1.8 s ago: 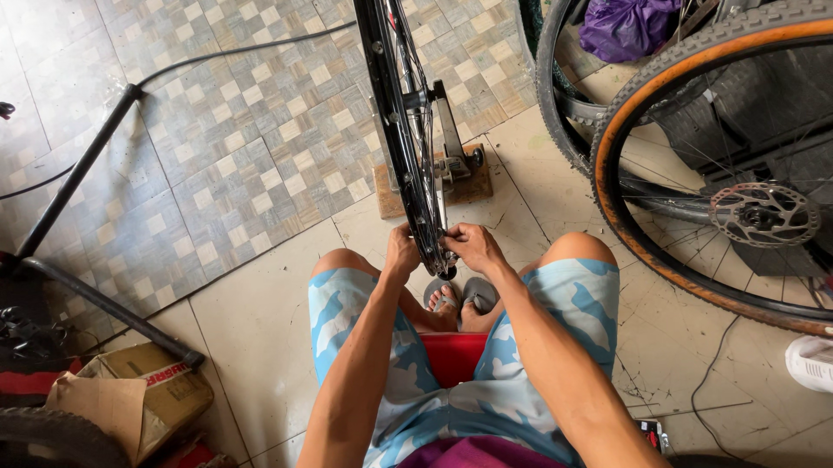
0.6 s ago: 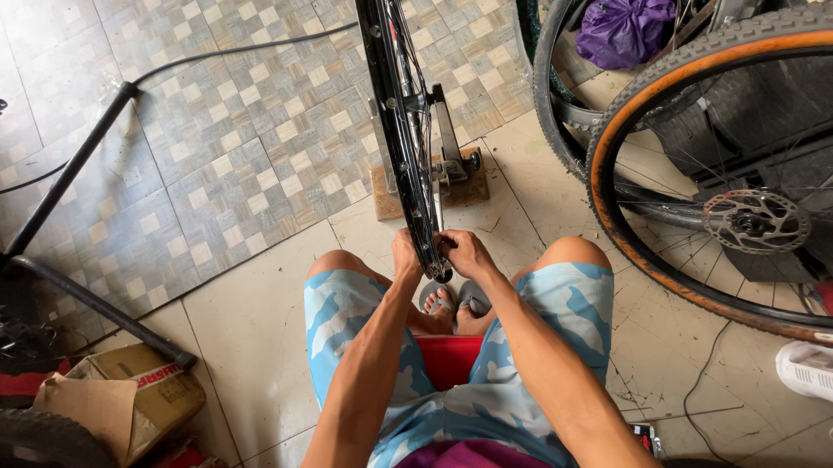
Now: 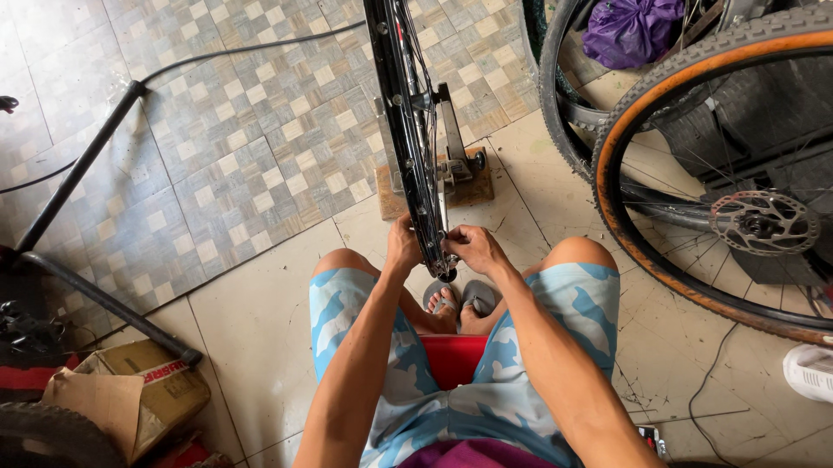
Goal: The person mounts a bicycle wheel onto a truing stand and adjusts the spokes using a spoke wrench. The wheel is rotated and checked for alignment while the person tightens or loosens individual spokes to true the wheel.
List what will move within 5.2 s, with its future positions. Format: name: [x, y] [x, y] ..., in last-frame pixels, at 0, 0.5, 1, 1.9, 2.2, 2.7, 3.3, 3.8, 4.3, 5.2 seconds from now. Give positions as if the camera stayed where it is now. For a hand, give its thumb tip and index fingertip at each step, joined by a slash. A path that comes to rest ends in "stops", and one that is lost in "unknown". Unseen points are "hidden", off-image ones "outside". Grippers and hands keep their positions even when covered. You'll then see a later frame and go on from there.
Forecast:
left hand: [431, 227]/[430, 221] [439, 236]/[434, 242] [431, 228]/[434, 240] [431, 227]/[430, 226] [432, 230]/[432, 225] [434, 230]/[431, 224] [427, 243]/[435, 243] [438, 243]/[432, 243] [434, 230]/[431, 224] [432, 225]/[431, 231]

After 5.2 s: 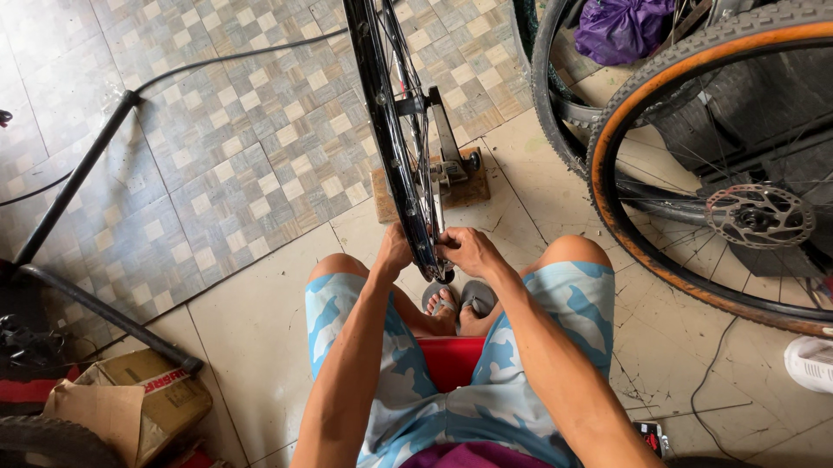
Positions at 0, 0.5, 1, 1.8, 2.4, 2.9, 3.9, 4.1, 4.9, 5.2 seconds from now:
left hand: [427, 229]/[426, 234] [437, 238]/[421, 252] [427, 218]/[421, 235] [414, 220]/[418, 225] [426, 231]/[428, 233] [428, 241]/[427, 246] [422, 225]/[427, 228] stops
right hand: [434, 250]/[438, 250] [438, 250]/[436, 249] [437, 243]/[434, 243] [445, 231]/[450, 233] [438, 242]/[443, 242] [433, 250]/[434, 247] [439, 244]/[441, 245] [436, 249]/[437, 250] stops

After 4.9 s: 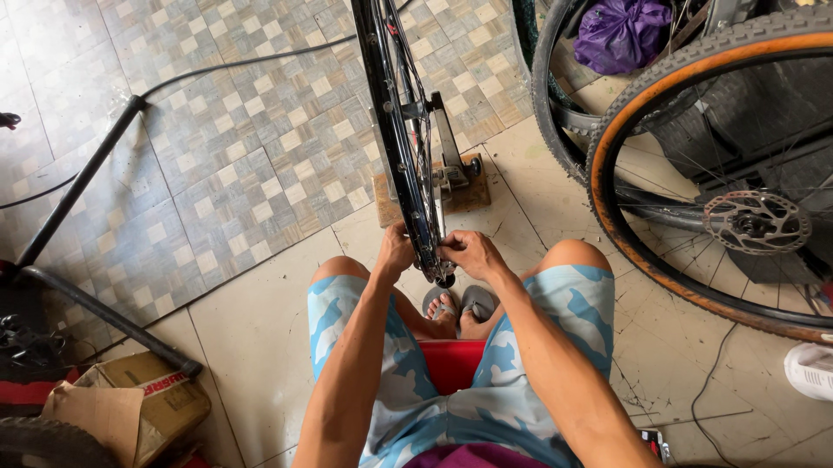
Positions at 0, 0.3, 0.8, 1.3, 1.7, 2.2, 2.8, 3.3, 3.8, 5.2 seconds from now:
left hand: [422, 229]/[425, 230] [423, 231]/[425, 230] [430, 241]/[427, 249] [432, 237]/[429, 249] [422, 220]/[428, 226] [427, 228]/[427, 232] [430, 236]/[429, 238] [430, 238]/[427, 251] stops
right hand: [438, 252]/[440, 252] [436, 257]/[437, 256] [435, 253]/[436, 250] [439, 252]/[433, 246] [445, 237]/[445, 240] [443, 243]/[448, 246] [435, 250]/[438, 250] [436, 251]/[436, 251] [438, 248]/[438, 249] [433, 255]/[435, 253]

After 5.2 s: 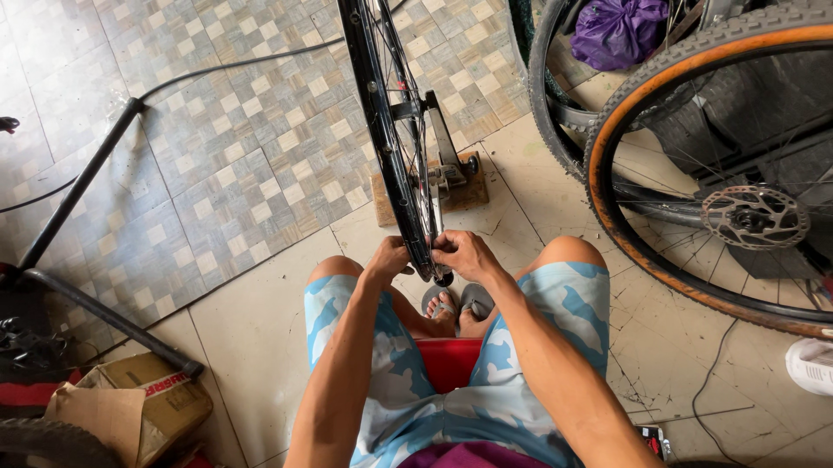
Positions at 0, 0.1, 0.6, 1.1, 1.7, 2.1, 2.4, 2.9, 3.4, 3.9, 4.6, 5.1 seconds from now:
small metal spoke wrench: [432, 243] [432, 242] [434, 242] [434, 241] [443, 224] [435, 240] stops
left hand: [425, 238]/[423, 250] [425, 241]/[423, 249] [431, 239]/[424, 252] [427, 235]/[418, 244] [408, 219]/[414, 224] [424, 231]/[426, 235] [424, 236]/[423, 243] [428, 238]/[424, 251] [425, 230]/[424, 237] [422, 222]/[424, 227] [423, 241]/[423, 246] [427, 237]/[428, 244]
right hand: [430, 255]/[433, 252] [432, 253]/[434, 250] [435, 252]/[434, 249] [437, 249]/[428, 243] [449, 227]/[449, 228] [436, 246]/[440, 248] [430, 251]/[434, 250] stops

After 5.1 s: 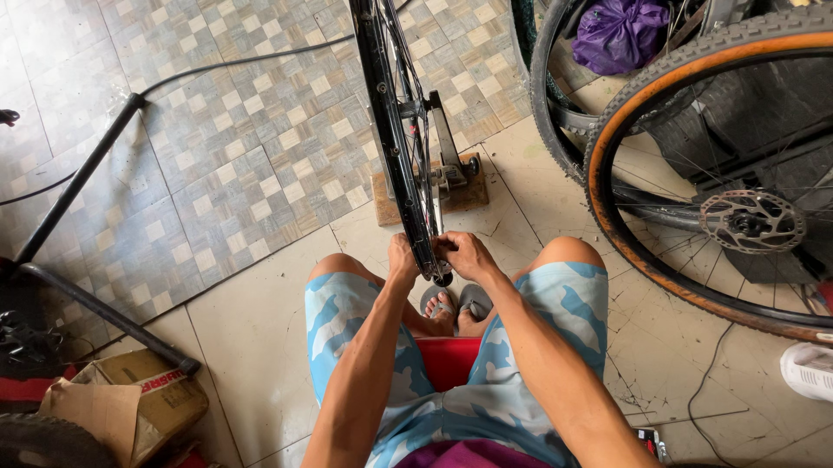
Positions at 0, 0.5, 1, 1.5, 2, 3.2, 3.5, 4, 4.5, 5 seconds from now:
small metal spoke wrench: [436, 243] [437, 237] [444, 228] [436, 236] [435, 239] [434, 239] [429, 240] [435, 242] [439, 236] [440, 235]
left hand: [428, 236]/[429, 244] [417, 222]/[422, 223] [415, 222]/[420, 229] [429, 231]/[429, 232] [431, 234]/[424, 250] [426, 232]/[426, 233] [424, 238]/[424, 251] [433, 236]/[422, 252] [427, 217]/[424, 232] [424, 225]/[424, 239]
right hand: [434, 249]/[431, 247] [435, 243]/[436, 243] [446, 234]/[451, 233] [437, 244]/[440, 244] [437, 247]/[435, 245] [434, 249]/[437, 247] [432, 250]/[432, 246] [437, 249]/[435, 244] [437, 240]/[436, 242] [439, 240]/[443, 242]

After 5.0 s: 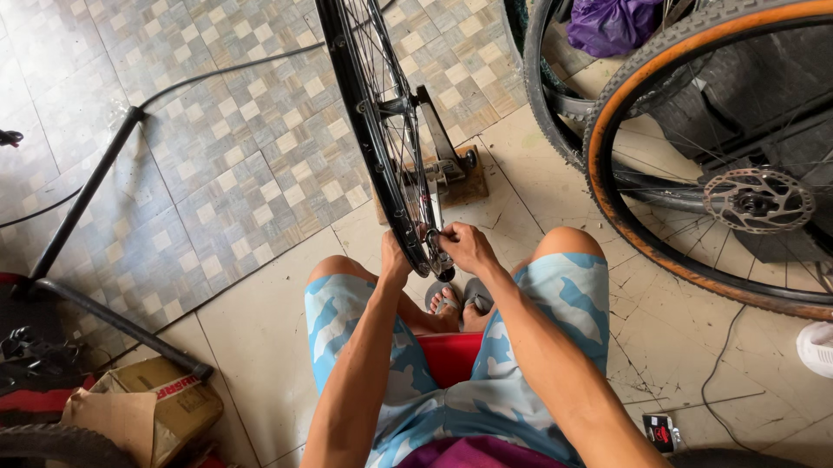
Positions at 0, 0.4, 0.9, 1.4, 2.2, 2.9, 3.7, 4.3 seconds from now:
left hand: [421, 224]/[422, 238] [426, 232]/[424, 243] [430, 231]/[419, 245] [424, 222]/[421, 234] [421, 229]/[423, 230] [428, 236]/[420, 244] [422, 228]/[418, 237] [410, 211]/[416, 208]

